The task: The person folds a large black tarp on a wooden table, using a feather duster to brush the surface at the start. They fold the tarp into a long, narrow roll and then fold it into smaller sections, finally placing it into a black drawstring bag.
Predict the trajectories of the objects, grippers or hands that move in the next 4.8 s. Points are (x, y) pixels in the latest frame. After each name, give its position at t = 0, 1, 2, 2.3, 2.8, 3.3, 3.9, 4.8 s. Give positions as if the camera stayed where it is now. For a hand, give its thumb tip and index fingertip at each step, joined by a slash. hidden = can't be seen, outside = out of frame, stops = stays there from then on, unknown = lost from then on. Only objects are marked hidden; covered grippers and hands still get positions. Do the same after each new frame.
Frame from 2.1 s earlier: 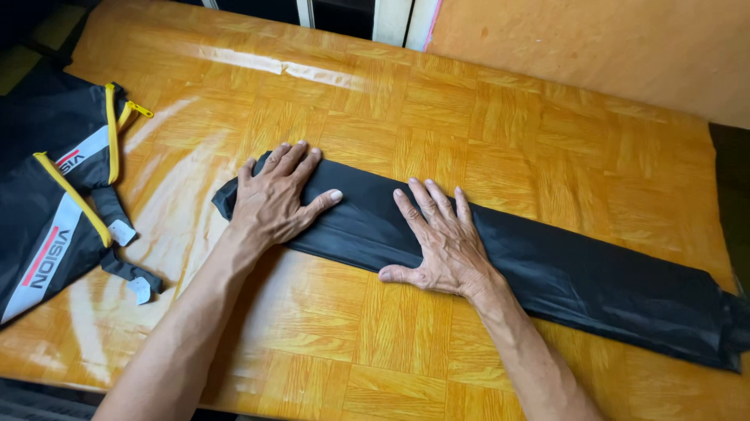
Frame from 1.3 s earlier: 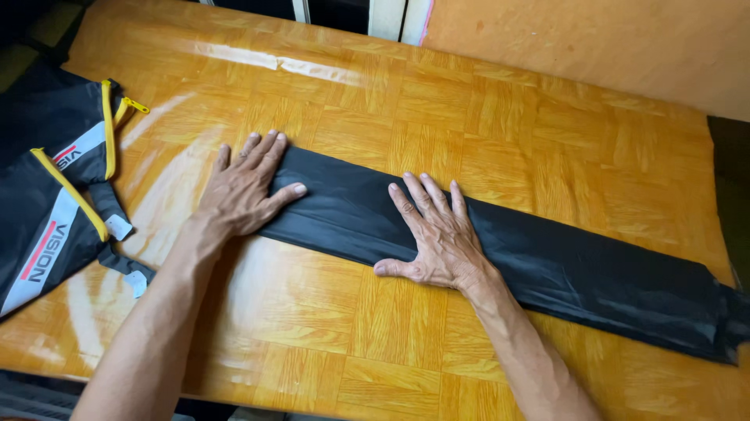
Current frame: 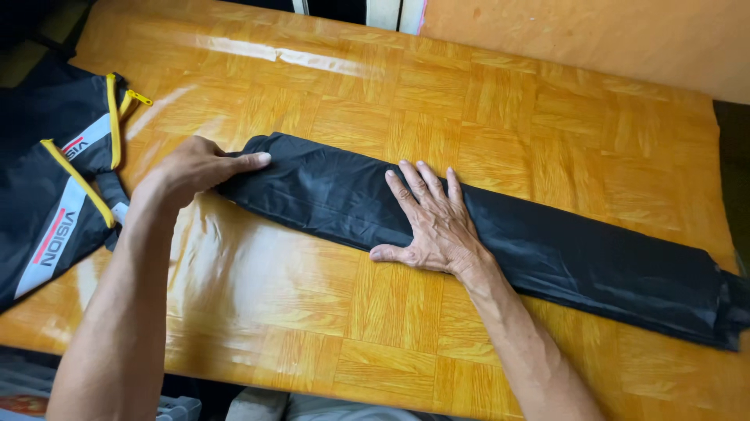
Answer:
black folded tarp: (480, 240) (425, 226) (425, 226) (425, 226) (425, 226) (421, 227) (379, 221) (369, 221)
left hand: (265, 161)/(228, 168) (392, 209)/(388, 158) (479, 241)/(467, 190) (561, 263)/(572, 244) (595, 278)/(603, 253) (599, 298)/(626, 254) (604, 233)/(603, 190) (558, 197)/(567, 177)
right hand: (369, 258)/(389, 174) (339, 262)/(356, 175) (550, 276)/(591, 224) (546, 281)/(592, 226) (716, 345)/(727, 339) (611, 264)/(660, 258) (594, 309)/(599, 248) (552, 238)/(576, 209)

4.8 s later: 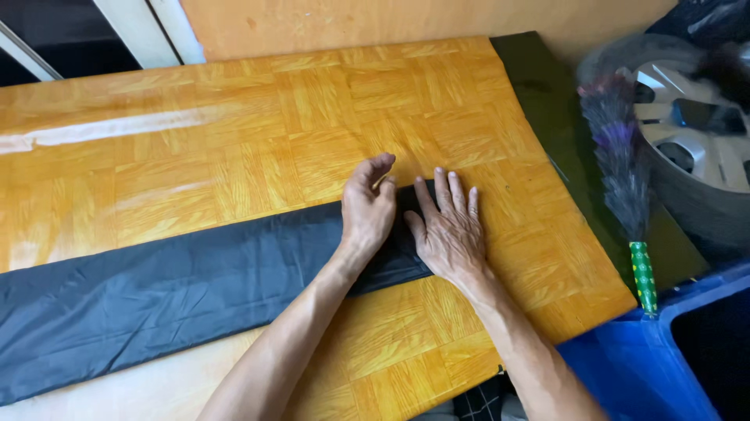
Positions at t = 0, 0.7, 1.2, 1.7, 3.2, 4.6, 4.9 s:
black VISION pouch with yellow zipper: hidden hidden hidden hidden outside outside (268, 94)
left hand: (393, 179)/(393, 157) (391, 236)/(388, 240) (395, 242)/(393, 237) (381, 237)/(390, 216) outside outside (288, 140)/(281, 127)
right hand: (407, 216)/(417, 180) (409, 216)/(419, 178) (403, 217)/(421, 182) (389, 225)/(426, 192) (381, 227)/(428, 191) (378, 227)/(425, 192) (386, 225)/(430, 193)

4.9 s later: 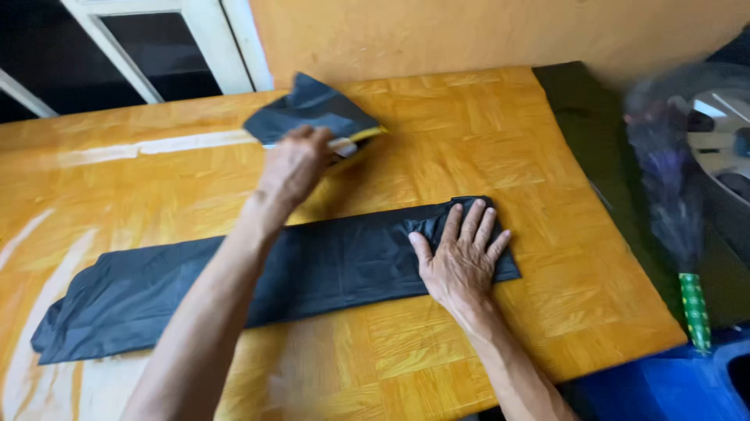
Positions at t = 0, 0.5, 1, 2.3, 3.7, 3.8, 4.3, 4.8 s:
black folded tarp: (293, 272) (293, 272) (293, 272) (293, 272) (254, 282) (253, 284) (209, 289) (203, 290)
black VISION pouch with yellow zipper: (316, 117) (450, 145) (449, 150) (434, 151) stops
left hand: (330, 157)/(325, 145) (449, 194)/(433, 177) (420, 194)/(419, 192) (415, 227)/(415, 228) (415, 241)/(413, 230) (416, 244)/(413, 229) (357, 190)/(361, 206) (356, 225)/(349, 220)
right hand: (414, 236)/(458, 208) (412, 235)/(457, 206) (411, 235)/(458, 208) (414, 240)/(457, 210) (453, 243)/(476, 225) (443, 254)/(468, 227) (416, 261)/(408, 215) (357, 270)/(374, 222)

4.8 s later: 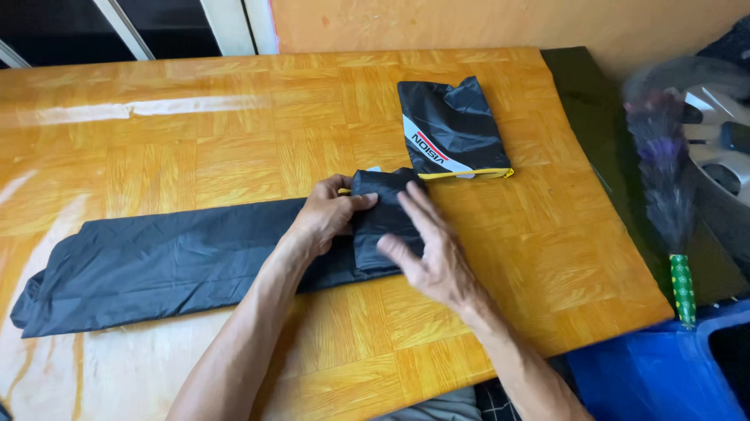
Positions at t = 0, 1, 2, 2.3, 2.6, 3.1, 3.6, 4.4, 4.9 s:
black folded tarp: (229, 255) (225, 256) (299, 254) (308, 249) (354, 251) (354, 251) (354, 251) (317, 250) (315, 246)
black VISION pouch with yellow zipper: (454, 129) (454, 129) (454, 129) (472, 124) (450, 131) (430, 134) (393, 81) (382, 86) (382, 86)
left hand: (376, 198)/(366, 193) (350, 205)/(343, 171) (415, 195)/(420, 185) (448, 172)/(451, 167) (424, 168)/(423, 170) (407, 182)/(410, 178) (384, 125)/(380, 118) (408, 237)/(406, 204) (403, 229)/(395, 198)
right hand: (382, 243)/(398, 195) (367, 234)/(385, 193) (412, 239)/(441, 202) (411, 240)/(436, 203) (416, 229)/(442, 194) (416, 229)/(442, 194) (418, 229)/(443, 193) (416, 227)/(446, 186) (404, 224)/(437, 188)

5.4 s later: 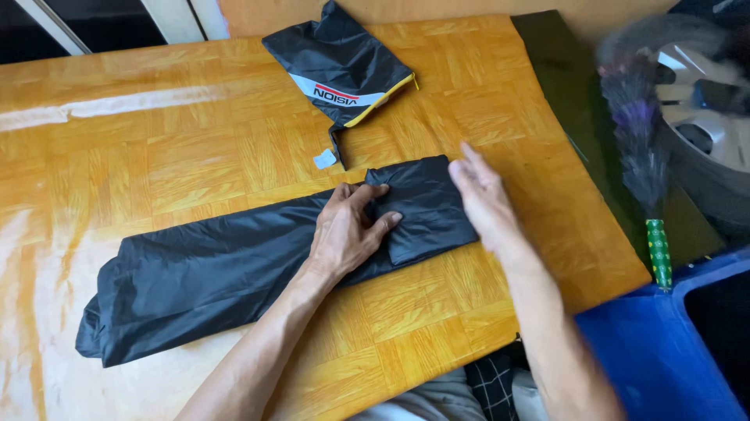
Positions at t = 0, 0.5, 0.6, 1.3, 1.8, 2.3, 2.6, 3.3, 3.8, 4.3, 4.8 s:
black folded tarp: (279, 251) (280, 247) (282, 250) (274, 252) (272, 250) (281, 250) (280, 254) (274, 256) (282, 259) (304, 236) (311, 237)
left hand: (391, 217)/(385, 189) (386, 210)/(380, 172) (390, 209)/(381, 171) (377, 200)/(381, 167) (382, 206)/(377, 165) (374, 207)/(377, 169) (369, 206)/(373, 169) (362, 210)/(359, 163) (369, 253)/(347, 204) (387, 251)/(360, 193) (352, 169)/(320, 163)
right hand: (454, 160)/(464, 142) (443, 158)/(431, 150) (443, 159)/(435, 153) (413, 193)/(431, 159) (405, 198)/(427, 160) (437, 161)/(426, 156) (422, 164)/(424, 161) (377, 201)/(388, 163) (363, 215)/(384, 164) (380, 198)/(401, 158) (376, 198)/(402, 159)

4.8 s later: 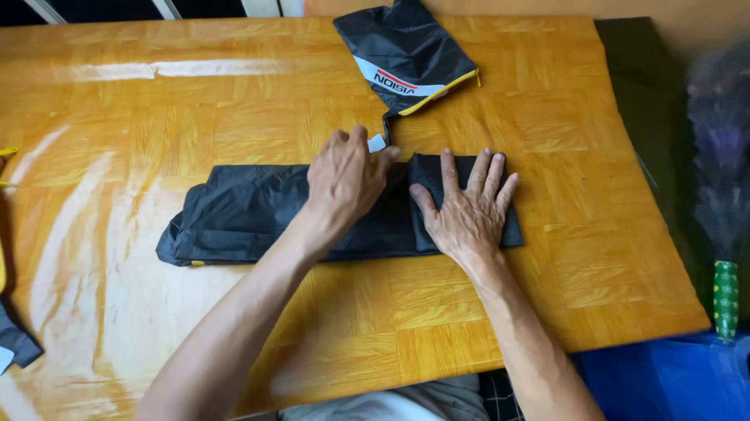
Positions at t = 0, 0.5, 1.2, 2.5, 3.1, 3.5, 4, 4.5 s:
black folded tarp: (346, 222) (346, 222) (346, 222) (334, 210) (331, 208) (336, 209) stops
black VISION pouch with yellow zipper: (405, 56) (442, 68) (453, 98) (446, 70) stops
left hand: (396, 155)/(365, 145) (421, 121)/(421, 120) (423, 149)/(429, 142) (426, 187)/(429, 167) (431, 188)/(432, 167) (421, 181)/(429, 150) (410, 209)/(423, 164) (412, 234)/(431, 177)
right hand: (415, 188)/(447, 152) (415, 189)/(450, 149) (413, 189)/(451, 156) (492, 146)/(493, 163) (476, 150)/(512, 123) (426, 193)/(469, 151) (425, 194)/(456, 151) (425, 199)/(453, 152)

